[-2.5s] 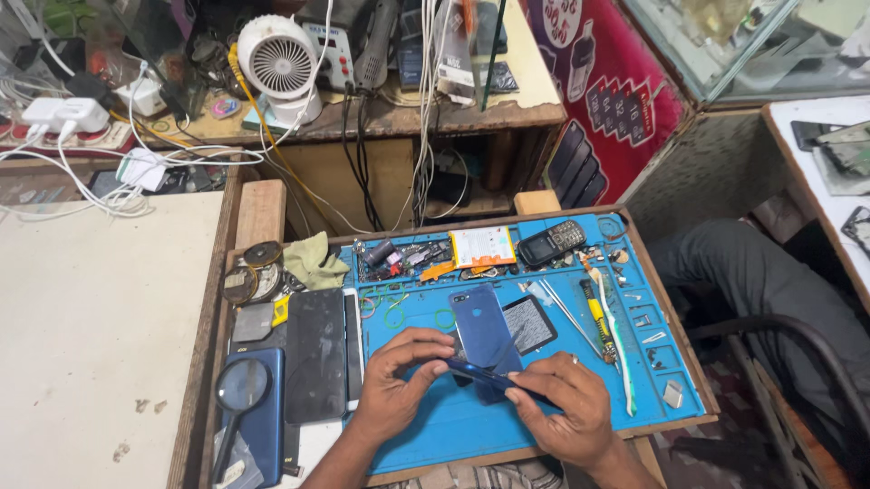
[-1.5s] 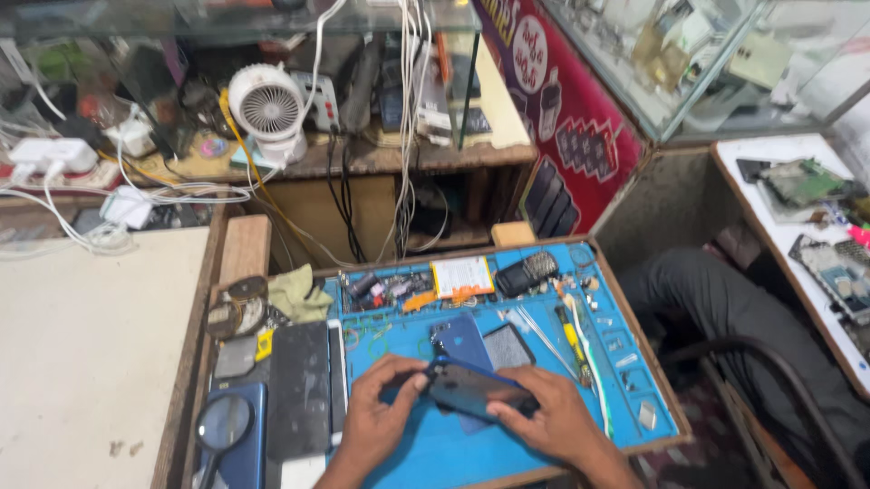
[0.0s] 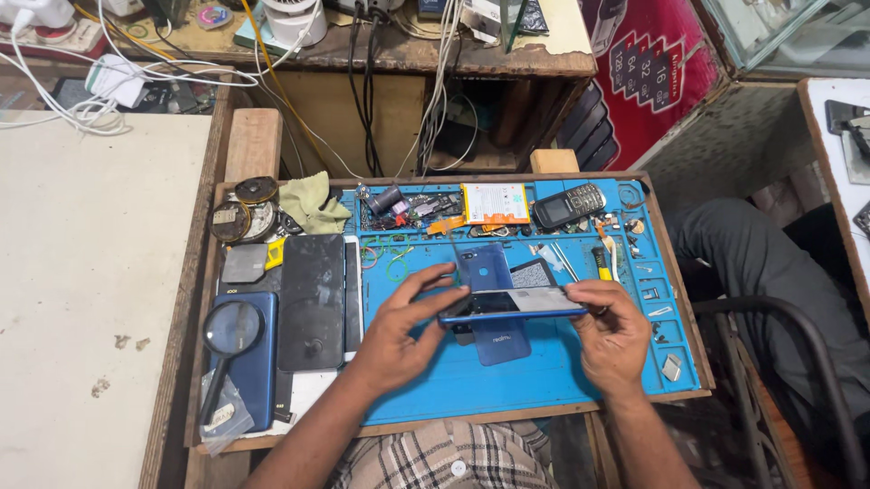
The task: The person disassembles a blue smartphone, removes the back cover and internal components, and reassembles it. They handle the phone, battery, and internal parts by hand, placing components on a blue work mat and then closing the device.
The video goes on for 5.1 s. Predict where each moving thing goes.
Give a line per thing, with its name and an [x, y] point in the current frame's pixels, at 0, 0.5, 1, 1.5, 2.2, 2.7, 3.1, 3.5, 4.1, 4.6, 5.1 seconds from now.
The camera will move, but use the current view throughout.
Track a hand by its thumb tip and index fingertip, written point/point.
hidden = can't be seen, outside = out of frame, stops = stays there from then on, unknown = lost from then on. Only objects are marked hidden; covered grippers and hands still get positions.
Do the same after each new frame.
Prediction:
blue smartphone body with exposed black and silver frame: [514, 304] [570, 282] [558, 292] [560, 293] [544, 297] [497, 301] [503, 292] [500, 293] [517, 299] [515, 307] [515, 318]
left hand: [450, 320]/[463, 280] [484, 355]/[502, 330] [504, 359]/[495, 353] [514, 356]/[503, 354] [394, 273]/[398, 263] [424, 248]/[440, 267] [446, 284]/[453, 266] [462, 301]/[480, 279] [470, 311]/[482, 268] [456, 310]/[473, 296] [471, 319]/[481, 290]
right hand: [571, 309]/[575, 293] [625, 296]/[636, 284] [616, 303]/[622, 288] [616, 305]/[623, 288] [599, 301]/[605, 285] [570, 324]/[569, 310] [565, 313]/[556, 300] [564, 307]/[576, 283] [570, 306]/[571, 290] [561, 320]/[568, 308] [547, 322]/[554, 310]

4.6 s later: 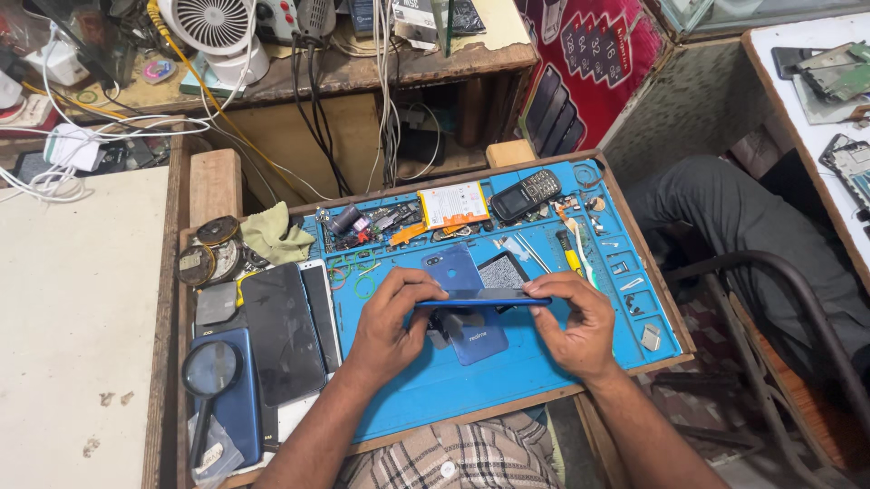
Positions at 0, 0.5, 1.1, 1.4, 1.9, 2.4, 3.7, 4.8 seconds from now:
blue smartphone body with exposed black and silver frame: [484, 299] [485, 309] [483, 318] [477, 322] [480, 320] [482, 327] [467, 315] [455, 313]
left hand: [429, 310]/[440, 294] [442, 317]/[446, 287] [453, 349]/[454, 285] [449, 310]/[447, 273] [436, 294]/[451, 292] [443, 294]/[451, 288] [422, 299]/[480, 303] [466, 323]/[448, 271]
right hand: [530, 305]/[534, 292] [517, 309]/[523, 296] [522, 308]/[518, 299] [517, 308]/[511, 301] [516, 307]/[512, 300] [515, 313]/[512, 305] [498, 330]/[491, 337] [493, 340]/[500, 322]

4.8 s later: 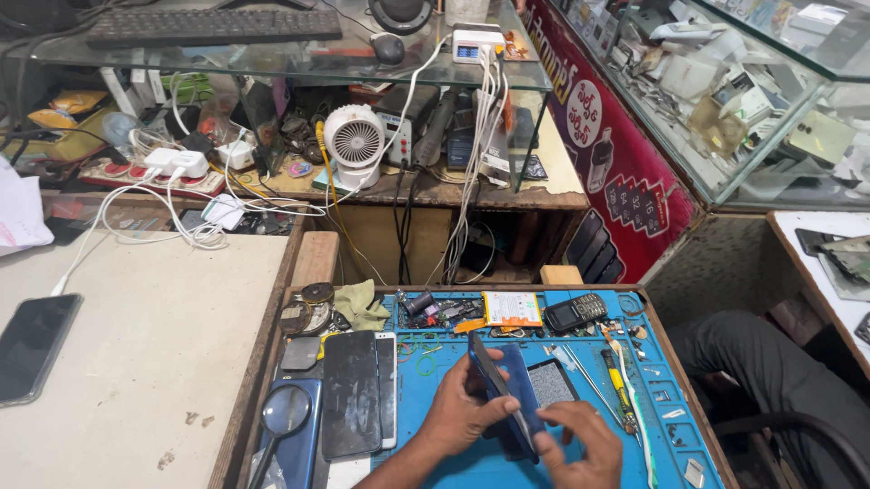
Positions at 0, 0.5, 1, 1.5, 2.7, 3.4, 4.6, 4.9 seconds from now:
blue smartphone body with exposed black and silver frame: [503, 397] [512, 400] [502, 390] [519, 406] [509, 444] [521, 419] [489, 393] [492, 408]
left hand: [516, 405]/[500, 358] [531, 422]/[503, 363] [505, 395]/[485, 342] [509, 369]/[538, 399] [514, 420]/[521, 448] [502, 399]/[501, 393] [475, 385]/[468, 384] [490, 405]/[479, 398]
right hand: [535, 431]/[542, 414] [527, 428]/[539, 422] [515, 443]/[528, 412] [606, 423]/[668, 378] [554, 429]/[551, 419] [563, 416]/[565, 402] outside/[790, 372] [519, 413]/[517, 382]

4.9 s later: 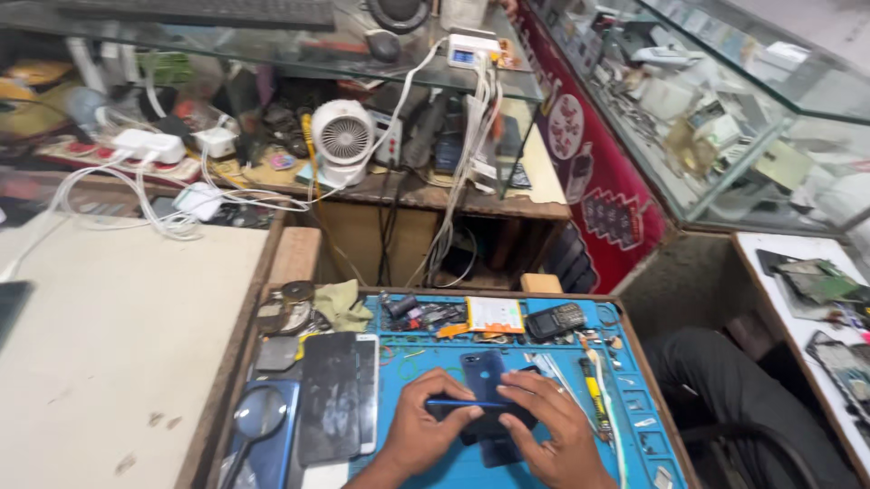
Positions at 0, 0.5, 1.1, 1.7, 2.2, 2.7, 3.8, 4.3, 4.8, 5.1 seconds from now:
blue smartphone body with exposed black and silver frame: [480, 414] [485, 419] [489, 419] [489, 423] [491, 427] [493, 428] [500, 432] [495, 428] [495, 415] [503, 397]
left hand: [478, 412]/[467, 405] [472, 411]/[464, 407] [483, 412]/[475, 405] [487, 434]/[477, 422] [486, 437]/[482, 427] [488, 435]/[480, 424] [489, 432]/[482, 423] [482, 419]/[475, 413] [478, 406]/[471, 401] [475, 401]/[471, 376]
right hand: [506, 419]/[504, 389] [589, 395]/[573, 356] [606, 431]/[606, 367] [514, 426]/[512, 412] [512, 424]/[514, 416] [524, 417]/[523, 413] [530, 427]/[508, 408] [517, 426]/[506, 413] [503, 429]/[503, 400] [514, 407]/[513, 387]

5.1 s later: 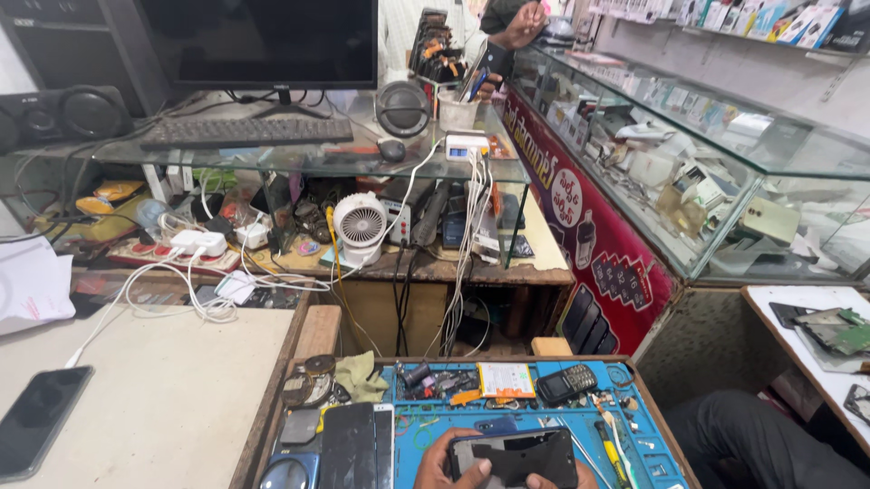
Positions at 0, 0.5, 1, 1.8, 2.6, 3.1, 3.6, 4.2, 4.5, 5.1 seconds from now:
blue smartphone body with exposed black and silver frame: [514, 460] [512, 463] [511, 459] [505, 479] [518, 453] [518, 461] [521, 450] [501, 475] outside [501, 488]
left hand: [484, 464]/[480, 439] [489, 464]/[475, 446] [488, 464]/[475, 441] outside/[477, 430] [473, 481]/[477, 419] [485, 487]/[483, 432] [472, 459]/[486, 433] [457, 428]/[469, 453] [453, 422]/[476, 445] [442, 431]/[474, 434]
right hand: [527, 471]/[525, 451] [527, 461]/[525, 442] [536, 477]/[527, 461] [512, 472]/[516, 440] [528, 482]/[533, 455] [529, 481]/[535, 447] [534, 479]/[538, 449] [543, 465]/[529, 466] [525, 487]/[518, 480] [530, 485]/[522, 478]

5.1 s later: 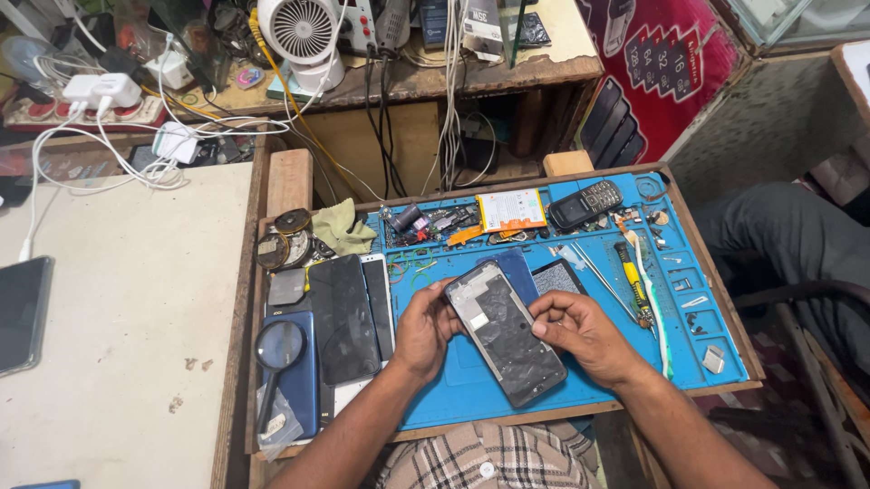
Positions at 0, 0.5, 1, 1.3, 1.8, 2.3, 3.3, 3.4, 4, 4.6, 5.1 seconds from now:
blue smartphone body with exposed black and silver frame: [504, 334] [494, 339] [474, 339] [460, 334] [458, 331] [457, 331] [456, 325] [458, 323] [461, 328] [448, 318] [408, 291]
blue phone back cover: [515, 276] [515, 276] [515, 276] [515, 276] [515, 276] [515, 276] [515, 276] [515, 276] [515, 276] [515, 276] [513, 296]
left hand: [435, 284]/[471, 283] [452, 286]/[467, 302] [428, 287]/[485, 276] [409, 284]/[485, 284] [411, 280]/[481, 281] [414, 277]/[480, 279] [413, 268]/[481, 276] [411, 268]/[481, 277] [417, 267]/[490, 277] [394, 265]/[480, 264] [373, 247]/[435, 238]
right hand: [536, 328]/[527, 321] [525, 340]/[519, 331] [509, 341]/[499, 335] [507, 342]/[495, 329] [645, 322]/[626, 284] [646, 337]/[640, 297] [669, 289]/[665, 271] [699, 282]/[691, 268] [704, 297]/[709, 287] [691, 292]/[708, 293] [511, 352]/[533, 299]

